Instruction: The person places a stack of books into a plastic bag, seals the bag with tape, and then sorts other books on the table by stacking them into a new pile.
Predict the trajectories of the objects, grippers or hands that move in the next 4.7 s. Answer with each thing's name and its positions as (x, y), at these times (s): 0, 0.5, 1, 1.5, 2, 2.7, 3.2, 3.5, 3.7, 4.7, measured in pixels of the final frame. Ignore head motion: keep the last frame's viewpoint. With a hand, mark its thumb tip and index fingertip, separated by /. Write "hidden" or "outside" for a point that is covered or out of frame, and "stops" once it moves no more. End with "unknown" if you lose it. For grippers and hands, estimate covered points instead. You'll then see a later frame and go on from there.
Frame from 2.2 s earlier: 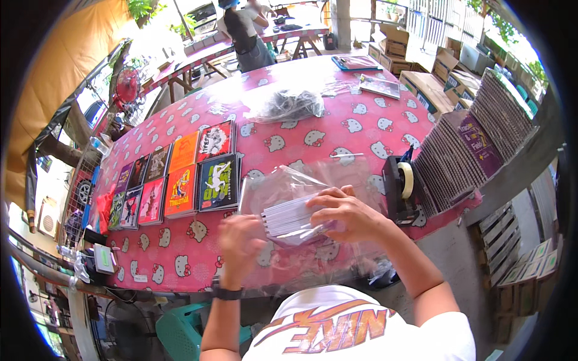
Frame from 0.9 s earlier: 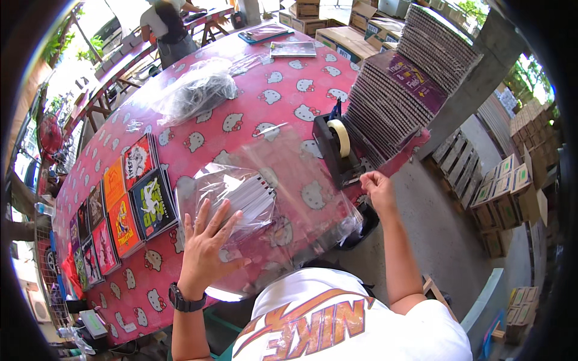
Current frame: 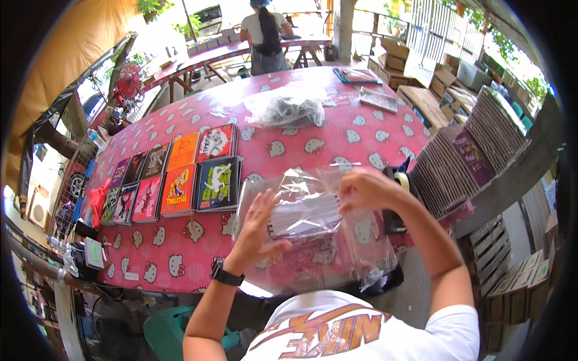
plastic-wrapped bundle of notebooks: (303, 217) (305, 227) (301, 230) (305, 228) (305, 229) (302, 227) (302, 227) (301, 213) (300, 226) (301, 229)
left hand: (292, 243)/(276, 197) (285, 187)/(286, 178) (292, 216)/(292, 204) (298, 209)/(287, 175) (293, 232)/(296, 199) (290, 235)/(296, 229) (293, 200)/(291, 200) (291, 226)/(293, 223) (302, 266)/(301, 263) (299, 262)/(270, 244)
right hand: (341, 215)/(343, 197) (300, 195)/(297, 189) (306, 205)/(306, 198) (313, 198)/(308, 185) (322, 231)/(312, 207) (315, 231)/(308, 227) (298, 200)/(304, 193) (309, 224)/(307, 223) (314, 267)/(313, 261) (412, 211)/(414, 213)

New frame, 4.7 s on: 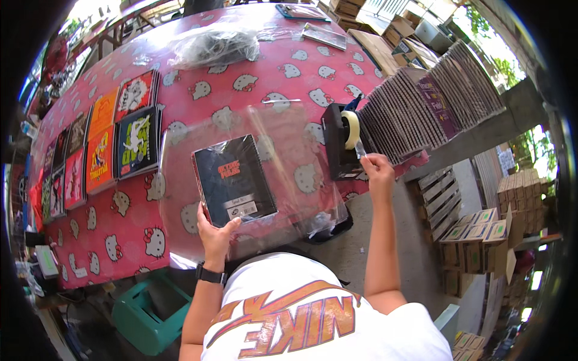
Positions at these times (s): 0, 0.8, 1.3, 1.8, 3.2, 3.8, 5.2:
plastic-wrapped bundle of notebooks: (234, 180) (235, 180) (236, 175) (500, 47) hidden hidden hidden
navy and green badminton notebook: (137, 142) (137, 142) (137, 142) (137, 142) (155, 162) (123, 234) hidden
red and white baseball notebook: (135, 95) (135, 95) (135, 95) (135, 95) (135, 95) (135, 95) (119, 253)
orange volleyball notebook: (100, 159) (100, 159) (100, 159) (100, 159) (100, 159) (100, 159) (78, 198)
left hand: (237, 219)/(202, 202) (241, 215)/(202, 200) (233, 210)/(215, 191) (248, 233)/(241, 182) (175, 238)/(173, 225) (116, 242)/(120, 235) (91, 249)/(94, 239)
right hand: (365, 156)/(367, 158) (250, 214)/(257, 189) (253, 187)/(266, 160) unknown

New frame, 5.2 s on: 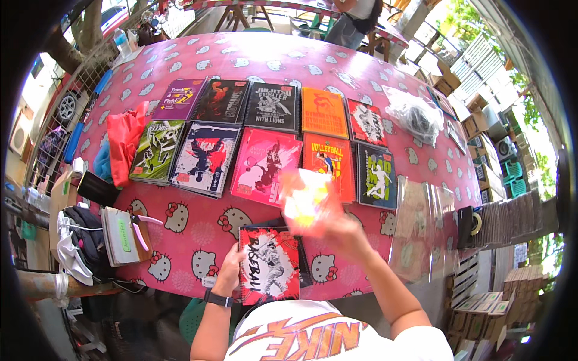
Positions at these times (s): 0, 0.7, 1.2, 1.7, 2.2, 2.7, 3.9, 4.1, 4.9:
stack of assorted spiral notebooks: (271, 264) (245, 255) (235, 262) (228, 258) (231, 268) (208, 264) (205, 271) (209, 261) (216, 261)
orange volleyball notebook: (309, 200) (246, 252) hidden hidden hidden hidden hidden hidden hidden
orange gymnastics notebook: (323, 113) (324, 100) (233, 265) hidden hidden hidden hidden hidden hidden
pink sports notebook: (266, 166) (266, 166) (260, 165) (225, 260) (231, 277) hidden hidden hidden hidden
black jiu-jitsu notebook: (273, 106) (273, 106) (273, 106) (278, 106) (212, 229) (172, 242) hidden hidden hidden
white and navy sports notebook: (205, 157) (205, 157) (205, 157) (205, 157) (205, 157) (191, 254) hidden hidden hidden
green soccer notebook: (157, 150) (157, 150) (157, 150) (157, 150) (157, 150) (157, 150) (168, 237) (199, 254) (180, 237)
purple track and field notebook: (178, 98) (178, 98) (178, 98) (178, 98) (178, 98) (178, 98) (178, 98) (178, 98) (225, 260)
black and red sports notebook: (221, 100) (221, 100) (221, 100) (221, 100) (221, 100) (221, 100) (230, 282) hidden hidden
left hand: (248, 254)/(252, 242) (217, 254)/(217, 246) (211, 253)/(210, 247) (206, 254)/(202, 250) (194, 250)/(195, 245) (176, 260)/(187, 257) (160, 264)/(182, 253) (199, 272)/(188, 256) (203, 266)/(191, 248)
right hand: (322, 236)/(320, 224) (332, 109)/(330, 112) (272, 202)/(264, 189) (259, 126)/(265, 109) (225, 200)/(224, 182) (208, 214)/(200, 207) (175, 195)/(169, 192) (165, 137)/(167, 129) (223, 247)/(234, 206)

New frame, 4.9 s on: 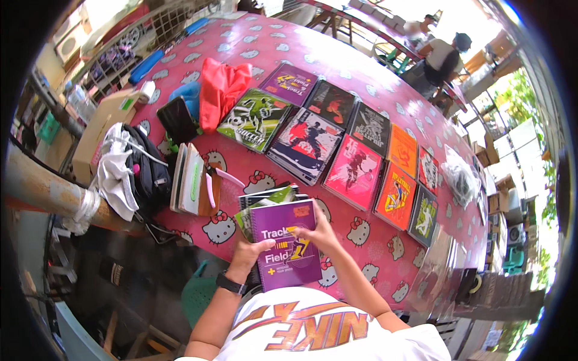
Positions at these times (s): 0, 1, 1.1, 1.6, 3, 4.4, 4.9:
stack of assorted spiral notebooks: (284, 242) (312, 240) (317, 235) (449, 289) (456, 281) stops
left hand: (275, 243)/(264, 222) (281, 249)/(279, 232) (279, 250)/(277, 234) (411, 272)/(425, 256) (439, 265)/(424, 262) (433, 260)/(426, 262) (436, 264)/(421, 255)
right hand: (297, 231)/(313, 198) (307, 253)/(332, 216) (311, 255)/(331, 219) (440, 281)/(430, 266) (448, 276)/(449, 276) stops

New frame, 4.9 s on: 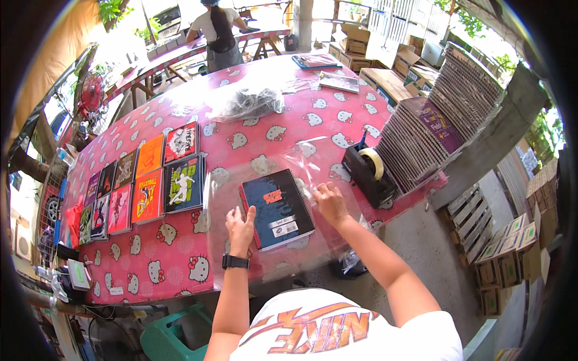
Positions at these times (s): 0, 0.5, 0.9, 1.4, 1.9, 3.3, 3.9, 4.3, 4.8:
clear plastic wrapping sheet: (280, 209) (276, 213) (272, 214) (265, 216) (269, 213) (269, 214) (262, 218) (260, 215) (274, 210)
left hand: (250, 207)/(239, 210) (292, 187)/(269, 168) (271, 211)/(233, 204) (244, 218)/(247, 211) (263, 208)/(253, 209) (263, 216)/(247, 210) (243, 218)/(241, 215) (211, 235)/(208, 232) (263, 213)/(252, 209)
right hand: (320, 196)/(321, 190) (289, 224)/(284, 218) (285, 272)/(284, 268) (288, 211)/(299, 191) (283, 222)/(305, 187) (289, 210)/(297, 201) (283, 215)/(288, 193) (284, 215)/(277, 194) (270, 206)/(273, 209)

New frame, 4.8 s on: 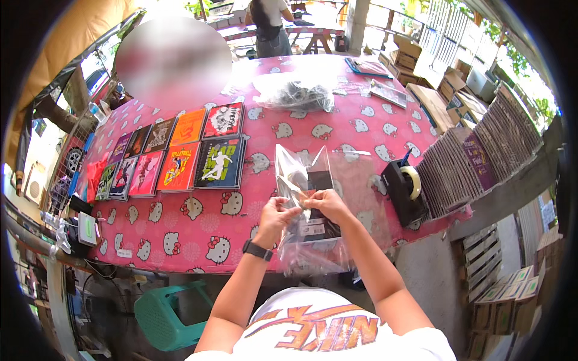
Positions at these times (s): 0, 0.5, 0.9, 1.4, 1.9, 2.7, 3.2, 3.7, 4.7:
left hand: (299, 209)/(287, 202) (268, 212)/(260, 195) (296, 185)/(293, 170) (283, 218)/(281, 200) (286, 216)/(286, 194) (310, 217)/(311, 192) (308, 216)/(308, 190) (308, 214)/(309, 189) (312, 208)/(308, 184)
right hand: (305, 203)/(308, 206) (302, 202)/(310, 205) (306, 203)/(311, 208) (307, 205)/(310, 210) (313, 217)/(310, 209) (303, 229)/(306, 184) (406, 217)/(406, 216) (415, 205)/(413, 209) (326, 216)/(345, 209)

